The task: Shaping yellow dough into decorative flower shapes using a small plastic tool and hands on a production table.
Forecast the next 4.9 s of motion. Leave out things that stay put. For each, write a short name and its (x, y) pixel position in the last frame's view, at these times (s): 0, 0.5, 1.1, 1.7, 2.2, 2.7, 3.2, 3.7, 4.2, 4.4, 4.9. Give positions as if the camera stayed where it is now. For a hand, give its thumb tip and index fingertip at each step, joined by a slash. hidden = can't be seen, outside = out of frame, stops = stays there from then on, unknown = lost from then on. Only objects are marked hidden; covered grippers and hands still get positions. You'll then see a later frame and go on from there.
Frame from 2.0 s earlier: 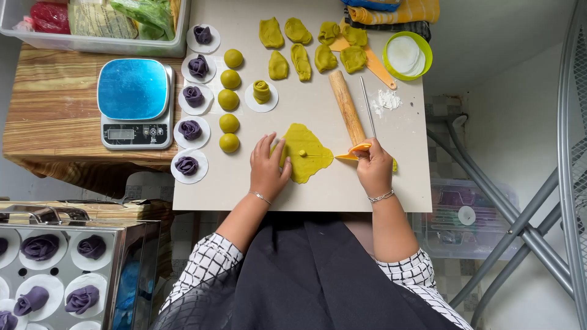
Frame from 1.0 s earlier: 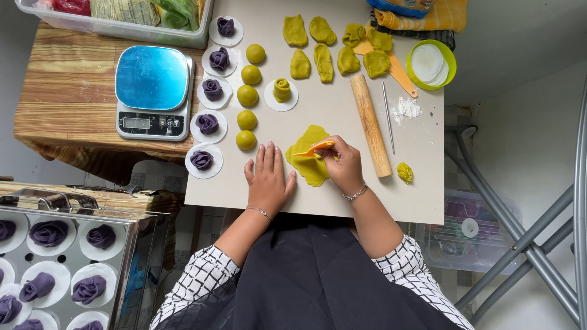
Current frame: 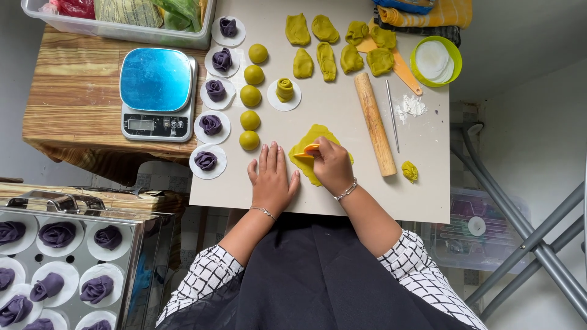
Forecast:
small yellow-orange plastic scraper: (307, 151) (284, 153) (354, 133) (340, 136) (336, 135) (333, 129) (333, 100) (356, 160) (340, 170) stops
left hand: (296, 173)/(282, 149) (288, 176)/(273, 148) (295, 175)/(290, 153) stops
right hand: (308, 148)/(313, 152) (283, 151)/(287, 153) (354, 131)/(359, 125) (342, 134)/(339, 126) (339, 132)/(336, 126) (334, 127)/(332, 120) (333, 99)/(331, 93) (363, 151)/(358, 150) (346, 166)/(342, 164) (345, 166)/(341, 163) (341, 165)/(339, 162)

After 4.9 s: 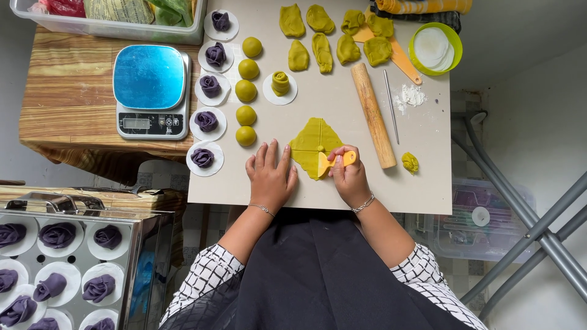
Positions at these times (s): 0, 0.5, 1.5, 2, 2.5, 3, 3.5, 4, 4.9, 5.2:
small yellow-orange plastic scraper: (335, 162) (332, 176) (389, 158) (358, 136) (354, 121) stops
left hand: (292, 169)/(290, 148) (292, 169)/(289, 148) (294, 169)/(286, 148) (294, 169)/(286, 148) (293, 168)/(287, 147) (290, 167)/(285, 146) (290, 168)/(285, 147) (290, 169)/(286, 148) (291, 170)/(287, 150) (301, 167)/(300, 155)
right hand: (339, 158)/(336, 154) (335, 175)/(333, 173) (410, 161)/(414, 152) (363, 151)/(361, 144) (354, 140)/(354, 135) (307, 179)/(316, 164) (308, 177)/(312, 171) (309, 178)/(314, 174) (312, 172)/(314, 170) (316, 167)/(317, 165)

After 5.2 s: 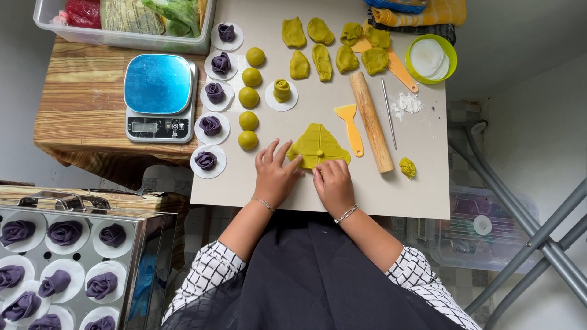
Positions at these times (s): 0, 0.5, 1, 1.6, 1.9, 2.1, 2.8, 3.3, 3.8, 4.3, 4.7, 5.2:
left hand: (301, 170)/(300, 158) (308, 169)/(304, 159) (307, 159)/(307, 153) (313, 148)/(313, 147) (315, 150)/(316, 148) (320, 156)/(314, 147) (317, 159)/(318, 147) (316, 157)/(317, 150) (318, 154)/(316, 146) (317, 156)/(317, 150) (314, 155)/(318, 148) (313, 154)/(317, 147)
right hand: (314, 170)/(316, 169) (321, 171)/(318, 167) (329, 158)/(328, 157) (336, 154)/(337, 152) (337, 154)/(337, 153) (336, 155)/(336, 153) (335, 154)/(338, 150) (336, 157)/(341, 151) (329, 160)/(335, 149) (325, 163)/(332, 150) (321, 163)/(328, 147) (320, 162)/(322, 145)

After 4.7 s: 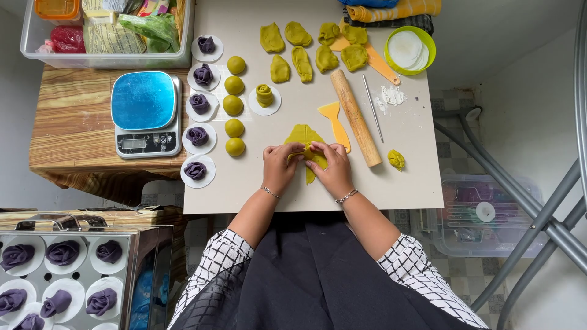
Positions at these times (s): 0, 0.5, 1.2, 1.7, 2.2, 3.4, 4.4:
right hand: (308, 162)/(312, 145) (307, 161)/(307, 144) (306, 161)/(308, 144) (311, 156)/(310, 148) (312, 155)/(311, 147) (313, 155)/(311, 143) (318, 153)/(313, 149)

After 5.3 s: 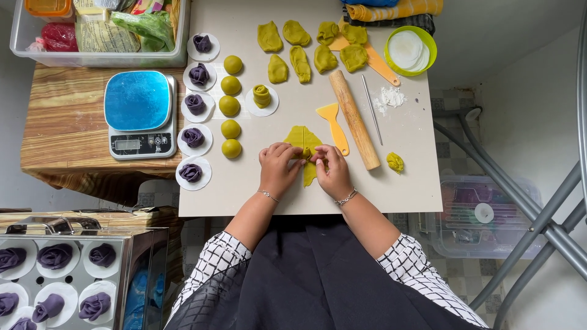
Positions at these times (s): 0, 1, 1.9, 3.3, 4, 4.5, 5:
right hand: (320, 160)/(316, 150) (311, 157)/(310, 146) (308, 156)/(308, 148) (319, 158)/(310, 153) (309, 158)/(311, 151) (319, 151)/(318, 149) (313, 153)/(312, 151)

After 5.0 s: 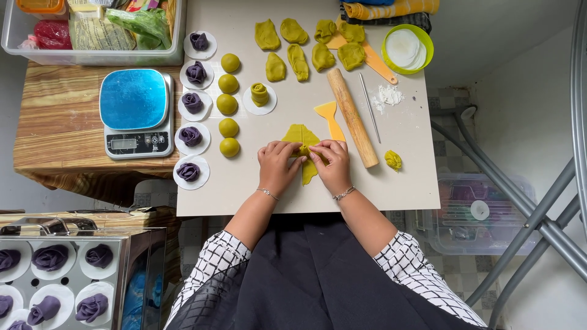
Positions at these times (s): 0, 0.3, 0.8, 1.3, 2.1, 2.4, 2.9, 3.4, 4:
small yellow-orange plastic scraper: (333, 125) (333, 125) (333, 125) (333, 125) (344, 130) (344, 144) (366, 174) (348, 178) (341, 177)
wooden rolling pin: (352, 118) (352, 118) (352, 118) (352, 118) (360, 116) stops
left hand: (302, 157)/(300, 145) (303, 157)/(301, 148) (292, 152)/(300, 144) (299, 153)/(302, 148) (299, 152)/(300, 147) (298, 152)/(299, 147) (318, 191)/(316, 172) (316, 189)/(312, 173) (315, 189)/(311, 173)
right hand: (311, 151)/(310, 149) (311, 152)/(309, 148) (322, 150)/(316, 145) (332, 149)/(324, 142) (341, 148)/(346, 139) (349, 155)/(354, 143) (379, 178)/(379, 172) (362, 185)/(361, 179) (356, 182)/(355, 176)

